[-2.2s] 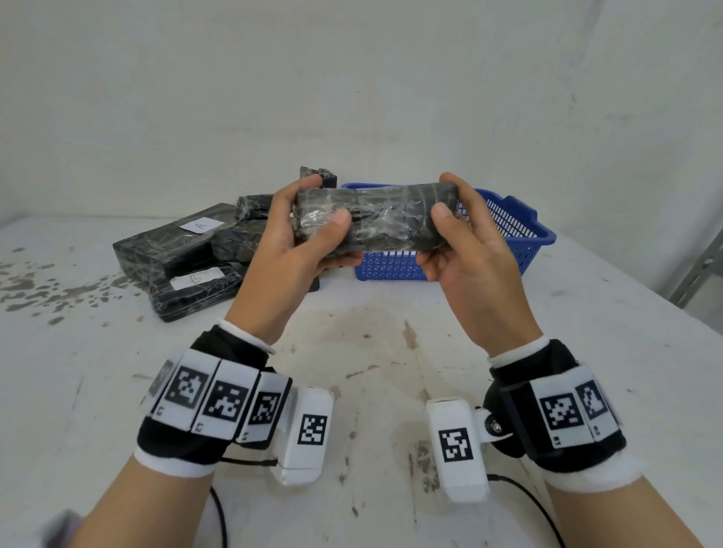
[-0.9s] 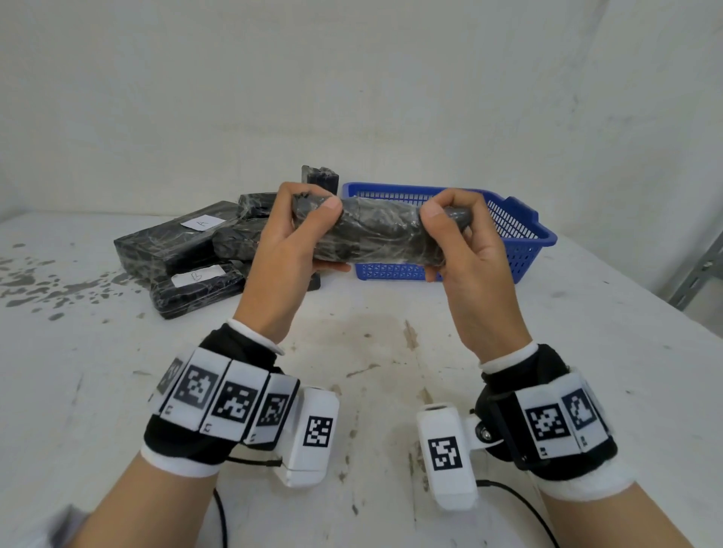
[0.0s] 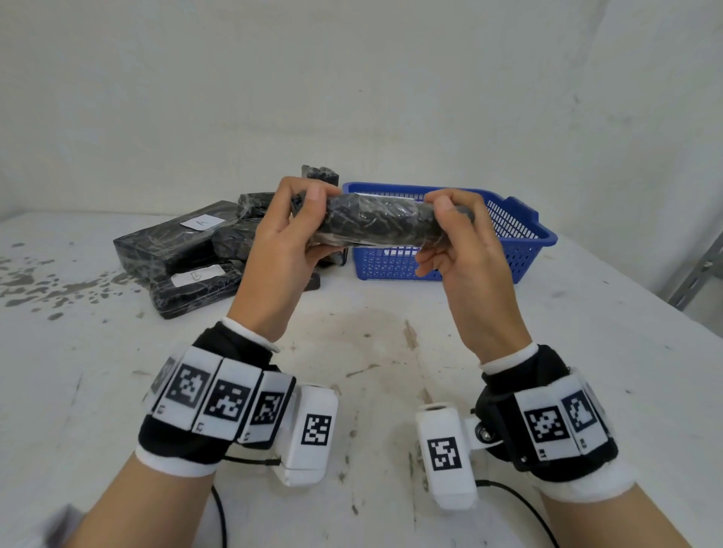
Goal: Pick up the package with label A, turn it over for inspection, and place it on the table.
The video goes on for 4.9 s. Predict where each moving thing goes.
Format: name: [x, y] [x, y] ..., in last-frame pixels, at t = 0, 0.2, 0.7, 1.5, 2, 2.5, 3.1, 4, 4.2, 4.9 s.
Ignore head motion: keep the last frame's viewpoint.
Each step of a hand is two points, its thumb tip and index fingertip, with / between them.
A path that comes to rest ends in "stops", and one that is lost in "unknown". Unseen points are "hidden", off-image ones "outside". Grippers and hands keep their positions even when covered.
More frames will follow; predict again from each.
left hand: [323, 188]/[339, 201] [349, 203]/[331, 198] [369, 216]/[332, 175] [333, 202]/[332, 178] [323, 190]/[343, 196] [364, 217]/[343, 193] [311, 187]/[335, 197] [365, 214]/[341, 189] [375, 209]/[339, 189] [389, 240]/[379, 180]
right hand: [439, 202]/[426, 204] [426, 206]/[416, 209] [403, 225]/[442, 174] [422, 212]/[436, 176] [435, 201]/[427, 192] [398, 228]/[421, 195] [441, 199]/[422, 177] [417, 207]/[422, 213] [422, 201]/[405, 229] [405, 217]/[387, 189]

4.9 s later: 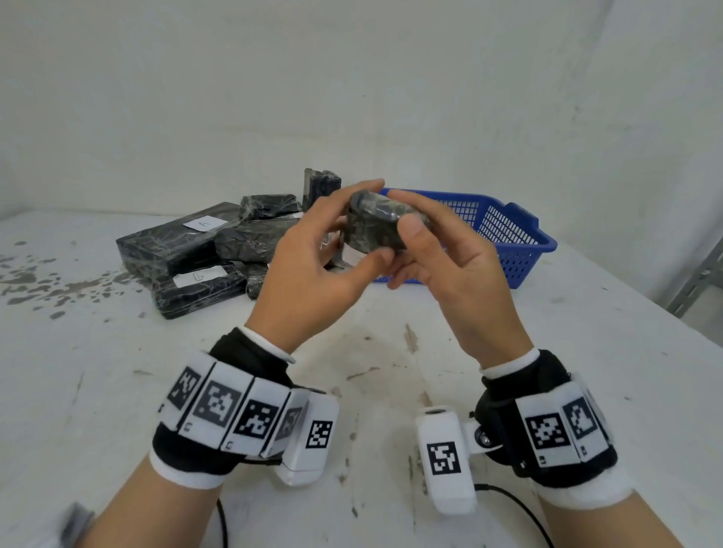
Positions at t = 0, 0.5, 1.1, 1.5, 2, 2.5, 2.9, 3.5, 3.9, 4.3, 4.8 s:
slim black wrapped package with white A label: [378, 225] [389, 229] [384, 222] [387, 216] [386, 222] [387, 235] [387, 241] [385, 227] [375, 244] [375, 217] [382, 221]
left hand: [393, 244]/[383, 185] [378, 218]/[386, 193] [383, 240]/[357, 196] [376, 233]/[358, 185] [370, 224]/[364, 191] [373, 228]/[366, 195] [377, 218]/[376, 197] [377, 213]/[378, 205] [361, 224]/[363, 233] [366, 234]/[344, 195] [365, 225]/[362, 198]
right hand: [409, 221]/[391, 194] [402, 226]/[392, 201] [392, 244]/[417, 168] [389, 245]/[411, 191] [391, 230]/[396, 197] [403, 230]/[405, 193] [407, 228]/[409, 195] [399, 224]/[401, 202] [393, 238]/[387, 218] [384, 257]/[405, 200] [394, 239]/[397, 198]

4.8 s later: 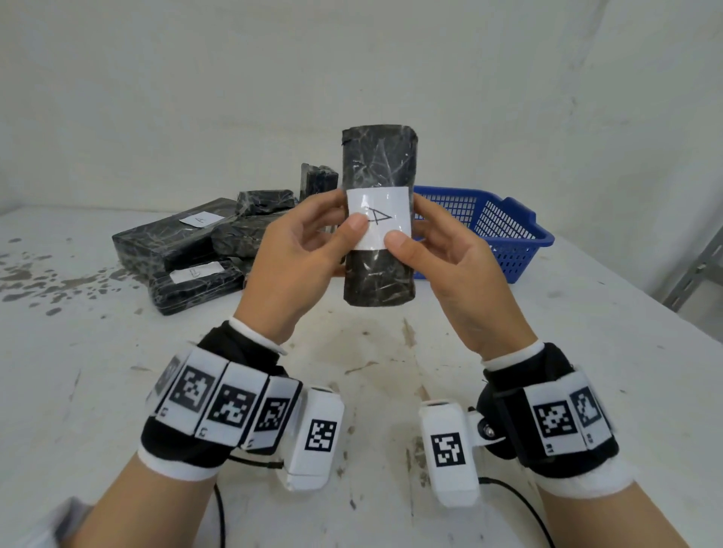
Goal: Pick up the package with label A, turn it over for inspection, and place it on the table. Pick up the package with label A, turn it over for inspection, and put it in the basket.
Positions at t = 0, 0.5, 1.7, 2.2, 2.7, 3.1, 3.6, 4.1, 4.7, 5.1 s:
slim black wrapped package with white A label: [378, 215] [383, 226] [377, 223] [362, 204] [366, 210] [363, 211] [499, 253] [505, 281] [501, 275] [501, 273]
thick black wrapped package with yellow A label: [243, 235] [243, 235] [243, 235] [243, 235] [243, 235] [243, 235] [243, 235] [243, 235] [268, 231] [271, 230]
left hand: [362, 219]/[358, 192] [369, 211]/[359, 188] [361, 204]/[376, 198] [337, 185]/[311, 174] [368, 220]/[310, 168] [350, 205]/[300, 162] [330, 218]/[330, 208] [285, 236]/[300, 244] [245, 224]/[193, 234] [267, 260]/[235, 216]
right hand: [391, 233]/[394, 192] [403, 221]/[407, 176] [404, 216]/[391, 198] [402, 221]/[418, 174] [392, 235]/[420, 179] [407, 222]/[429, 164] [494, 248]/[488, 249] [518, 280]/[524, 288] [511, 274]/[518, 293] [511, 274]/[516, 286]

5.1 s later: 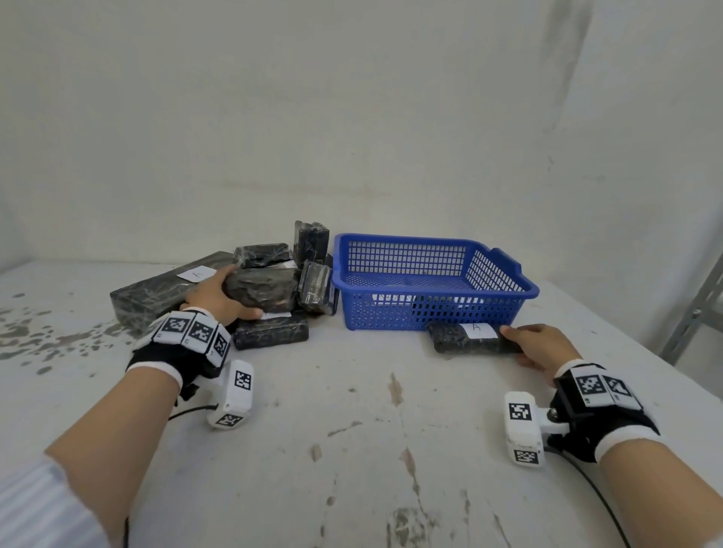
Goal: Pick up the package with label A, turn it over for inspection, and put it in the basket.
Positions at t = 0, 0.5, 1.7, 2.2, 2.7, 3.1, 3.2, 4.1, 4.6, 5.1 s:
slim black wrapped package with white A label: [473, 338] [494, 352] stops
thick black wrapped package with yellow A label: [261, 288] [252, 261] [327, 282] [340, 285] [337, 284] [332, 287] [336, 286] [334, 236] [337, 242] [336, 257]
left hand: [259, 314]/[230, 271] [251, 262]/[245, 267] [303, 270]/[288, 252] [302, 277]/[306, 245] [314, 287]/[300, 236] [324, 283]/[291, 233] [323, 289]/[294, 235] [308, 233]/[289, 195] [335, 242]/[295, 198] [311, 234]/[301, 218]
right hand: [499, 325]/[506, 338] [527, 288]/[551, 275] [384, 282]/[394, 243] [393, 277]/[399, 240] [387, 277]/[403, 232] [354, 283]/[391, 239] [356, 281]/[395, 235] [386, 239]/[407, 198] [368, 239]/[403, 195] [385, 225]/[398, 202]

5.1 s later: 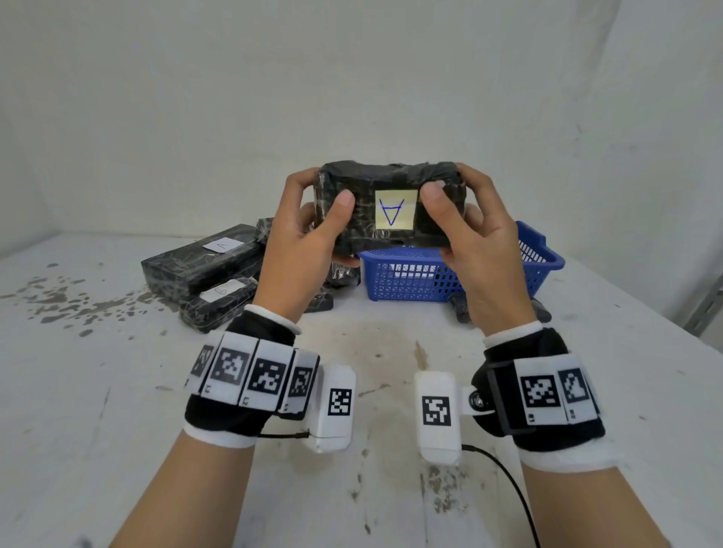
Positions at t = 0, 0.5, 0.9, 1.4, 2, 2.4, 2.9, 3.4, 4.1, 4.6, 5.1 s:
thick black wrapped package with yellow A label: [390, 206] [387, 215] [384, 199] [388, 214] [388, 216] [383, 210] [375, 209] [383, 226] [382, 219] [384, 217] [386, 214]
left hand: [347, 195]/[336, 180] [365, 185]/[351, 180] [343, 197]/[351, 190] [360, 204]/[353, 184] [376, 218]/[341, 178] [367, 196]/[338, 163] [342, 194]/[334, 182] [362, 204]/[338, 191] [337, 183]/[341, 187] [359, 202]/[345, 201] [373, 215]/[349, 204]
right hand: [424, 184]/[436, 162] [412, 190]/[427, 183] [424, 197]/[435, 167] [428, 199]/[433, 184] [397, 223]/[421, 173] [425, 204]/[456, 150] [422, 199]/[440, 157] [416, 200]/[428, 197] [414, 202]/[425, 191] [414, 199]/[428, 173] [398, 220]/[430, 181]

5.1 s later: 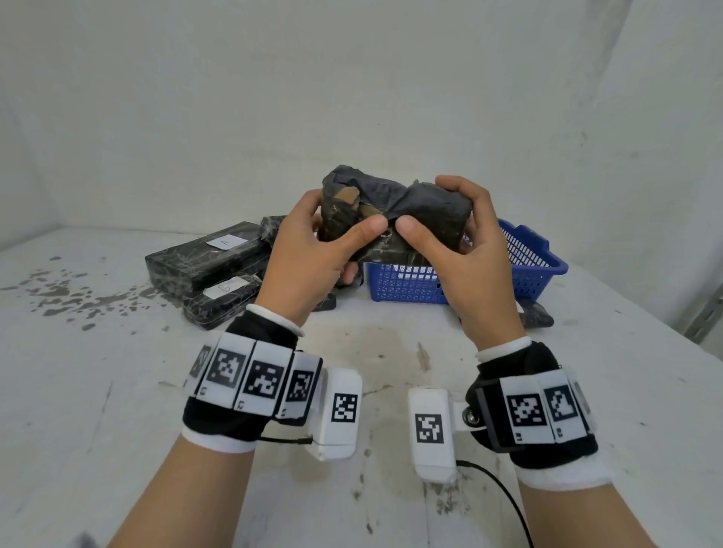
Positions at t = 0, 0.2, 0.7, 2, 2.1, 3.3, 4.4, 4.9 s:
thick black wrapped package with yellow A label: [394, 215] [389, 214] [387, 213] [382, 211] [382, 211] [382, 218] [376, 239] [380, 228]
left hand: [381, 215]/[357, 204] [365, 181]/[356, 205] [347, 188]/[351, 195] [351, 205]/[336, 179] [350, 204]/[339, 174] [376, 205]/[343, 188] [369, 205]/[349, 187] [373, 197]/[363, 172]
right hand: [406, 221]/[439, 183] [413, 211]/[430, 185] [427, 206]/[431, 181] [419, 213]/[437, 176] [420, 212]/[437, 177] [400, 218]/[444, 195] [400, 217]/[400, 193] [406, 213]/[412, 175]

